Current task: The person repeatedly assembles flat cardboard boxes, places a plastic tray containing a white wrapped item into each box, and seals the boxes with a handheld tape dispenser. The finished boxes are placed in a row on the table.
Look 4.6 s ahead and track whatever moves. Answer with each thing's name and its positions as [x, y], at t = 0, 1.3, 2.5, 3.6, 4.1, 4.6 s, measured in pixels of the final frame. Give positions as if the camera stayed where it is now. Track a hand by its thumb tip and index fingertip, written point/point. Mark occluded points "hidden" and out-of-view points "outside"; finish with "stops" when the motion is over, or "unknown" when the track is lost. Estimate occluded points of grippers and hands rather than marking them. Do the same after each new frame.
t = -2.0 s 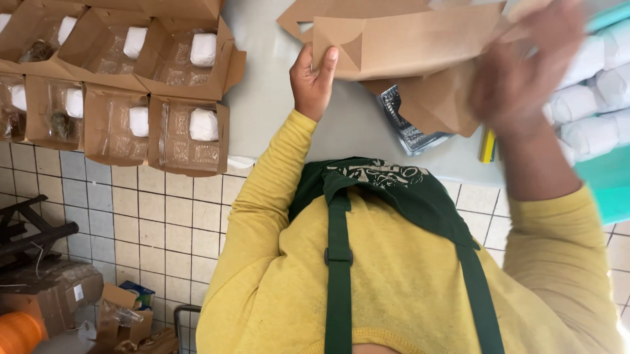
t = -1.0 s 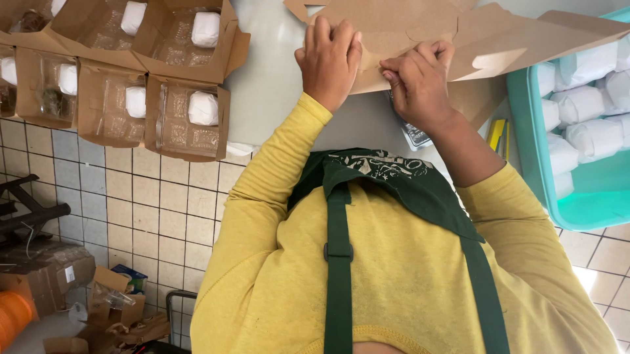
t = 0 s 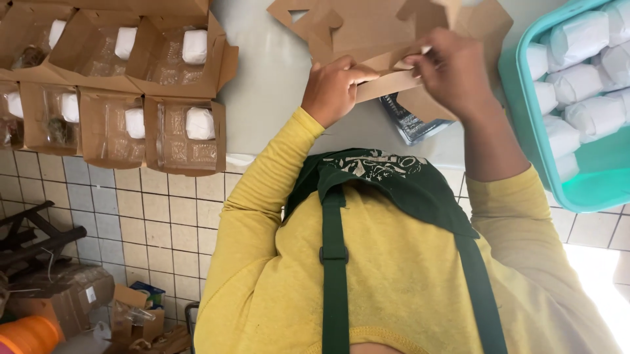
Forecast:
brown cardboard box: [379, 41] [377, 51] [357, 44] [381, 51] [409, 40] [381, 51]
yellow stapler: hidden [450, 49] [473, 75] [476, 91] stops
left hand: [350, 82]/[374, 75] [386, 105]/[410, 75] [327, 82]/[325, 79] [335, 81]/[316, 40] [329, 66]/[311, 38] [360, 56]/[345, 32]
right hand: [416, 54]/[430, 47] [445, 37]/[436, 47] [457, 80]/[482, 67] [356, 103]/[360, 63] [391, 76]/[380, 55] [377, 96]/[386, 66]

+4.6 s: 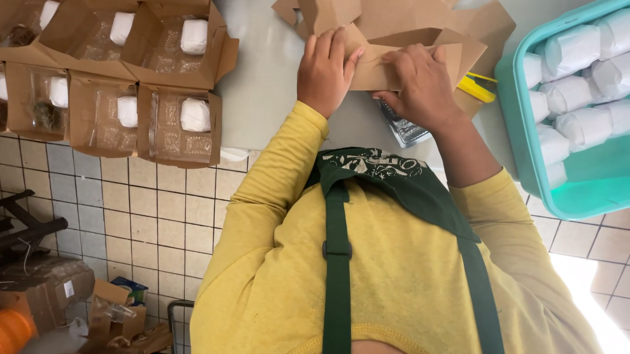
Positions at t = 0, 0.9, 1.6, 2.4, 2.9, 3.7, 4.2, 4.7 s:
brown cardboard box: [384, 51] [395, 56] [414, 53] [423, 52] [405, 49] [395, 58] [410, 94] [366, 99]
yellow stapler: [476, 88] hidden hidden [529, 56] [460, 46] [475, 49] [520, 76] [558, 98]
left hand: [363, 55]/[349, 29] [366, 72]/[373, 62] [396, 88]/[401, 84] [403, 86]/[425, 63] [399, 96]/[417, 77] [372, 86]/[373, 71] [369, 115]/[354, 94] [316, 48]/[330, 46]
right hand: [377, 97]/[387, 66] [434, 49]/[443, 28] [438, 67]/[444, 63] [515, 59]/[521, 33] [445, 33]/[445, 52] [455, 45]/[462, 44] [469, 17]/[431, 18] [412, 35]/[413, 25]

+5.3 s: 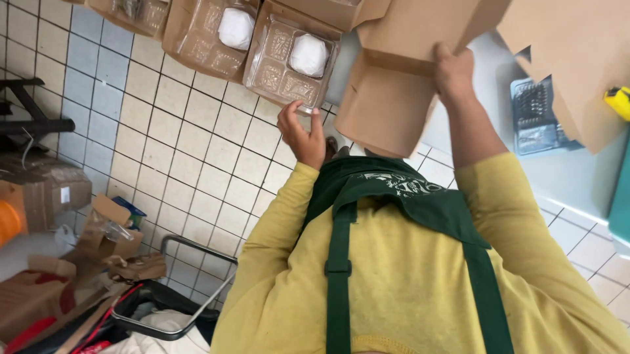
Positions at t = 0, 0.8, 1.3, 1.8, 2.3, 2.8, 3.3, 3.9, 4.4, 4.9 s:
brown cardboard box: [399, 84] [375, 99] stops
clear plastic tray: hidden [537, 116] [549, 116] [399, 118] [334, 133] [358, 120] [355, 140] stops
stack of clear plastic trays: [539, 116] [554, 125] [498, 137] stops
left hand: [319, 110]/[304, 100] [346, 112]/[320, 94] [344, 132]/[328, 113] [314, 130]/[288, 125] [308, 135]/[296, 122] [311, 134]/[293, 125] [333, 147]/[318, 134] [344, 145]/[327, 133] [331, 161]/[311, 151] [324, 171]/[304, 162]
right hand: [440, 46]/[442, 47] [519, 145]/[522, 143] [554, 119]/[560, 124] [427, 119]/[420, 85] [345, 131]/[339, 105] [356, 132]/[355, 121] [459, 111]/[478, 94] outside unknown

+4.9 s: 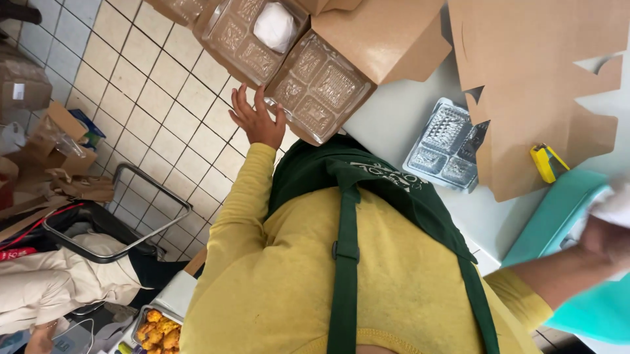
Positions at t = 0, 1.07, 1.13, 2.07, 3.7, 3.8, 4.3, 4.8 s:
brown cardboard box: [537, 74] [537, 74] [537, 74] [537, 74] [559, 167] [531, 161] [468, 141] [444, 119]
white wrapped item: [612, 211] [300, 57] stops
white wrapped item: [620, 197] outside outside hidden hidden hidden hidden hidden
left hand: [279, 107]/[261, 86] [288, 108]/[268, 84] [288, 107]/[267, 84] [307, 114]/[285, 88] [569, 91]/[564, 73] [554, 87]/[559, 68] outside [434, 27]/[439, 13]
right hand: [621, 205]/[612, 191] outside outside unknown

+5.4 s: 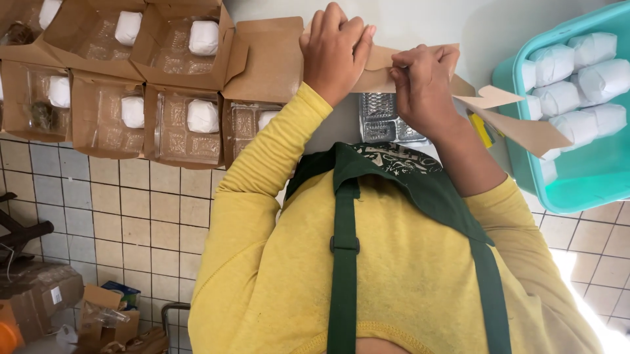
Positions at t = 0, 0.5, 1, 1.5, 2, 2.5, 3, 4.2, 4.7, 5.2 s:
brown cardboard box: [418, 74] [424, 75] [411, 56] [391, 79] [415, 81] [428, 87] [411, 71] [402, 72] [408, 64] [448, 74]
yellow stapler: [480, 128] [480, 128] [480, 128] [480, 128] [480, 128] [480, 128] [484, 116] [441, 78] [481, 107] [485, 119]
left hand: [373, 31]/[359, 38] [384, 61]/[378, 57] [361, 69]/[377, 54] [375, 116]/[363, 96] [416, 112]/[417, 100] [422, 110]/[433, 88] [409, 103]/[430, 80] [408, 117]/[405, 117] [382, 82]/[380, 77] [350, 98]/[356, 90]
right hand: [395, 70]/[398, 58] [399, 67]/[397, 62] [495, 65]/[524, 47] [423, 103]/[438, 78] [457, 80]/[464, 81] [481, 106]/[475, 92] [478, 129]/[490, 112] [433, 63]/[428, 80] [463, 110]/[484, 104] [461, 119]/[488, 71]

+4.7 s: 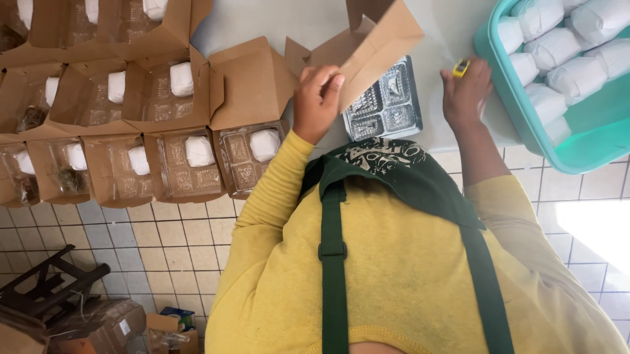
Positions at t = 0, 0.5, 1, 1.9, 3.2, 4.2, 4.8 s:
brown cardboard box: [364, 51] [404, 50] [384, 84] [372, 87] [361, 89] [380, 82] [385, 78]
yellow stapler: [461, 69] [463, 82] [466, 98] [466, 98] [466, 98] [466, 98] [449, 88]
left hand: [340, 78]/[337, 73] [313, 103]/[316, 93] [344, 92]/[346, 75] [346, 80]/[333, 74] [389, 113]/[385, 111] [372, 109]/[367, 110] [384, 102]/[394, 83]
right hand: [442, 76]/[463, 65] [429, 92]/[447, 34] [384, 109]/[383, 85] [375, 100]/[375, 98] [393, 96]/[400, 89] [399, 99]/[410, 94] [457, 96]/[460, 71]

